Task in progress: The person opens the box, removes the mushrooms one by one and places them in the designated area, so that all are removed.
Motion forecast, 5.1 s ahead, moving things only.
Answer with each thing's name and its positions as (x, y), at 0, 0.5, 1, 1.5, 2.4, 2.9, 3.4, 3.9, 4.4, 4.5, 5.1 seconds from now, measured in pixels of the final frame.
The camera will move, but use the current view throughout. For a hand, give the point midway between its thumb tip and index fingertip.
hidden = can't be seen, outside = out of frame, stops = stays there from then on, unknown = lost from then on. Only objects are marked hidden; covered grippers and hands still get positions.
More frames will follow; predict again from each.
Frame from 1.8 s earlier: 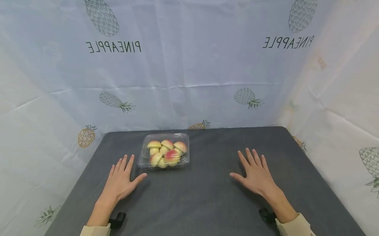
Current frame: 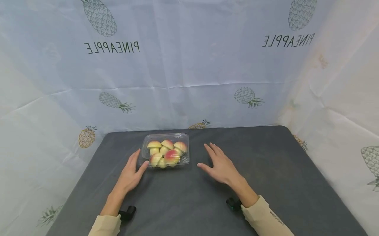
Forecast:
clear plastic clamshell box: (165, 151) (165, 151) (165, 151) (166, 151) (168, 151) (172, 151) (175, 151) (179, 152) (186, 152) (187, 152) (194, 153)
yellow toy mushroom with red cap: (172, 157) (172, 157) (172, 157) (172, 158) (174, 158) (179, 159) (182, 158) (187, 159) (193, 159) (194, 159) (201, 160)
left hand: (141, 156) (141, 153) (143, 152) (145, 152) (148, 153) (152, 154) (156, 154) unknown
right hand: (202, 156) (192, 154) (186, 151) (183, 151) (185, 152) (188, 152) (192, 152) (197, 153) (203, 153) (205, 153) (213, 155)

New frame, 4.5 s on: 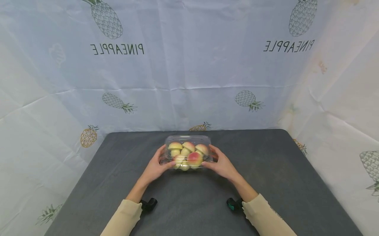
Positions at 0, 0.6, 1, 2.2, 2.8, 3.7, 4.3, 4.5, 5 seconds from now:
clear plastic clamshell box: (188, 153) (195, 154) (198, 154) (201, 157) stops
yellow toy mushroom with red cap: (195, 160) (201, 162) (205, 163) (209, 165) stops
left hand: (170, 154) (176, 156) (179, 156) stops
right hand: (206, 155) (213, 157) (217, 158) (223, 162) (226, 164) (225, 163) stops

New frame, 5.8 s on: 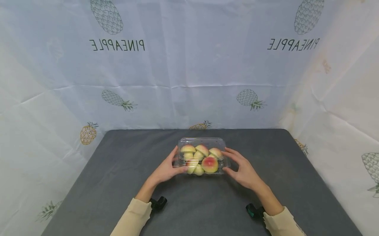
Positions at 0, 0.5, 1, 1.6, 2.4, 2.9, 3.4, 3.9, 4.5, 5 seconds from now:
right hand: (223, 162) (225, 160) (224, 156) (226, 149) (227, 144) (227, 143) (228, 140) (227, 135) (227, 132) (227, 131)

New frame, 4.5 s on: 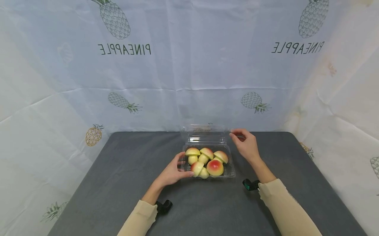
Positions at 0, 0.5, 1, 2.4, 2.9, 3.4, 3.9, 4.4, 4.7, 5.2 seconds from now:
right hand: (232, 134) (231, 133) (230, 132) (227, 142) (228, 142) (228, 143) (228, 145) (231, 148) (229, 150) (224, 158)

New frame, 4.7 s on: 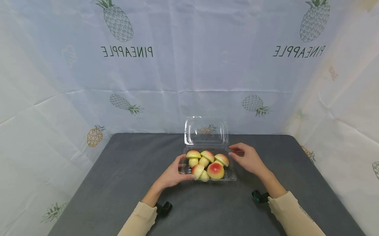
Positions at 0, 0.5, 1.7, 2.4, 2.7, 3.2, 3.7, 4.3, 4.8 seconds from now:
yellow toy mushroom with red cap: (216, 171) (216, 171) (216, 171) (215, 171) (215, 171) (217, 169) (220, 167) (226, 164) (232, 160)
right hand: (230, 153) (225, 160) (215, 173) (213, 173) (213, 172) (214, 170) (218, 168) (225, 164) (232, 159)

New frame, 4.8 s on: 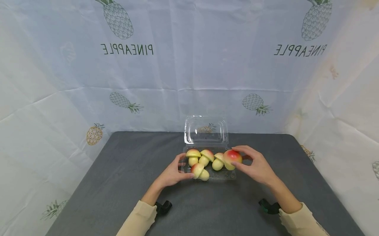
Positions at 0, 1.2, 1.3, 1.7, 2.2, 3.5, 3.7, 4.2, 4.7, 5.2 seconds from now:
yellow toy mushroom with red cap: (232, 159) (241, 156) (241, 156) (241, 155) (240, 155) (238, 154) stops
right hand: (232, 158) (243, 153) (243, 152) (243, 151) (242, 150) stops

